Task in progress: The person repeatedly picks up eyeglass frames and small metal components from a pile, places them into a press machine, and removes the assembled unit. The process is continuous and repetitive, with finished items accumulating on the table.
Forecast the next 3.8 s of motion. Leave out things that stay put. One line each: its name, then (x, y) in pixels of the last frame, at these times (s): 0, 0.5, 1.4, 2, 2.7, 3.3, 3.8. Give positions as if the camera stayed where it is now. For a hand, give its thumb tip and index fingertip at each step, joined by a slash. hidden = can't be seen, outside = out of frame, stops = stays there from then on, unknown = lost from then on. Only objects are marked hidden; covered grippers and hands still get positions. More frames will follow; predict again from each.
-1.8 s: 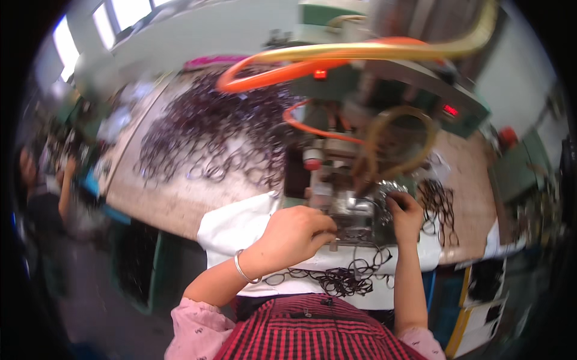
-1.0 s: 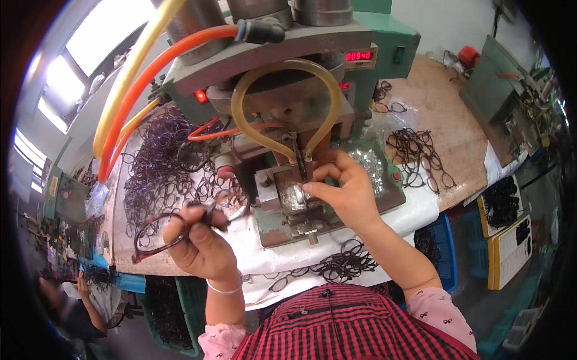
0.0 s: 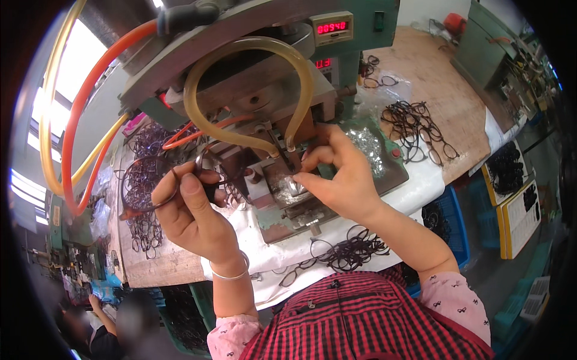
dark eyeglass frame: (182, 176) (194, 208) (219, 223) (313, 212) (321, 217) (321, 217) hidden
dark eyeglass frame: hidden hidden hidden hidden hidden (217, 200) (184, 171)
left hand: (184, 177)/(184, 168) (189, 214)/(184, 201) (225, 211)/(233, 199) (311, 205)/(330, 212) (203, 179)/(199, 180) (210, 203)/(212, 198) (174, 179)/(170, 174)
right hand: (302, 178)/(308, 135) (310, 169)/(308, 161) (324, 196)/(318, 155) (342, 148)/(342, 144) (357, 146)/(356, 139) (313, 171)/(313, 151) (300, 175)/(303, 146)

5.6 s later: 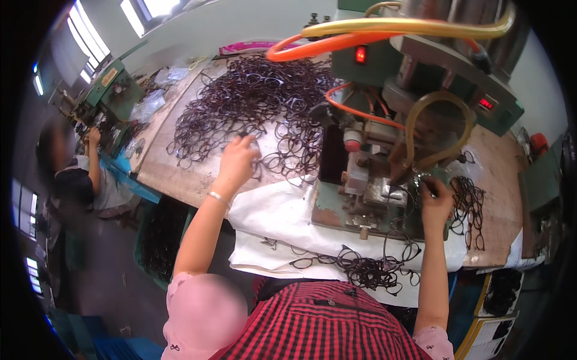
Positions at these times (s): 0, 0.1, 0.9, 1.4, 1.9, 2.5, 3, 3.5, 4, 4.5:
dark eyeglass frame: hidden hidden (294, 160) (379, 216) (400, 219) (384, 225) (384, 225) hidden hidden hidden
dark eyeglass frame: hidden hidden hidden hidden hidden (259, 159) (305, 150) (345, 130) (397, 227) (400, 227)
left hand: (250, 159)/(254, 157) (254, 161)/(257, 160) (292, 159)/(287, 150) (368, 231)/(378, 226) (383, 240)/(389, 235) (252, 167)/(254, 161) (293, 154)/(292, 153) (328, 123)/(328, 111) (374, 236)/(380, 235) (372, 226)/(374, 227)
right hand: (423, 188)/(424, 183) (423, 192)/(424, 187) (396, 184)/(408, 165) (429, 206)/(436, 197) (437, 200)/(438, 196) (429, 202)/(431, 197) (402, 184)/(405, 173) (395, 183)/(407, 162) (427, 206)/(433, 197) (423, 190)/(427, 190)

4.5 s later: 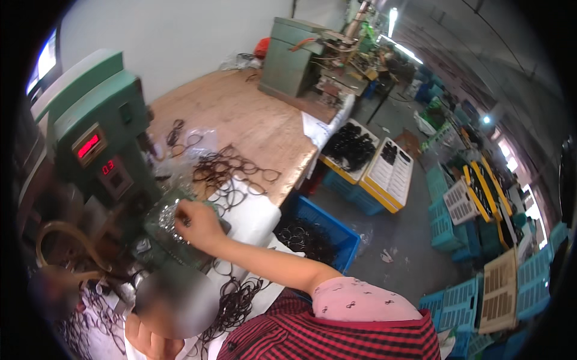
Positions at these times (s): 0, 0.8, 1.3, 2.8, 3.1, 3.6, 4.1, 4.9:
dark eyeglass frame: hidden (115, 329) (104, 322) (172, 293) (172, 293) (172, 293) hidden hidden
dark eyeglass frame: hidden hidden hidden hidden (88, 324) (117, 320) (61, 291) (184, 280)
left hand: (168, 310)/(166, 312) (126, 328)/(122, 325) (107, 328)/(104, 328) (78, 334)/(73, 329) (102, 332)/(99, 331) (113, 319)/(117, 318) (76, 293)/(70, 286) (169, 277)/(190, 277)
right hand: (180, 219)/(183, 214) (216, 221)/(212, 216) (151, 259)/(138, 236) (199, 216)/(197, 213) (200, 215)/(199, 209) (151, 246)/(144, 232) (145, 272)/(136, 239) (208, 203)/(204, 197)

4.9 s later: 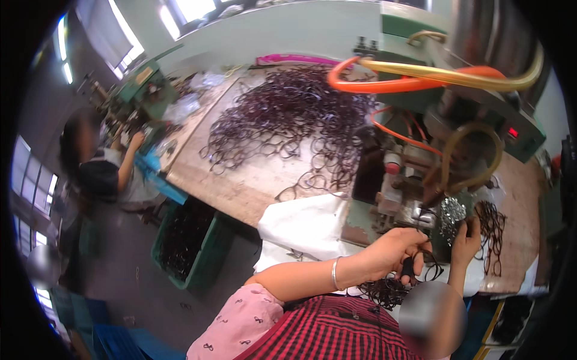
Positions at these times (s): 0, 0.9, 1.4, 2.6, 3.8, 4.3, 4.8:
dark eyeglass frame: (427, 247) (415, 250) (415, 250) hidden hidden hidden hidden
dark eyeglass frame: hidden (252, 161) (321, 189) (423, 242) (414, 250) hidden hidden
dark eyeglass frame: hidden hidden hidden hidden (315, 190) (395, 152) (422, 237)
left hand: (423, 232)/(429, 249) (256, 153)/(257, 145) (320, 171)/(331, 174) (414, 238)/(419, 254) (278, 177)/(297, 179) (368, 129)/(378, 140) (409, 261)/(413, 252)
right hand: (463, 223)/(466, 216) (466, 240)/(468, 238) (427, 208)/(441, 184) (451, 215)/(453, 207) (427, 209)/(441, 188) (421, 204)/(436, 178) (450, 240)/(456, 238)

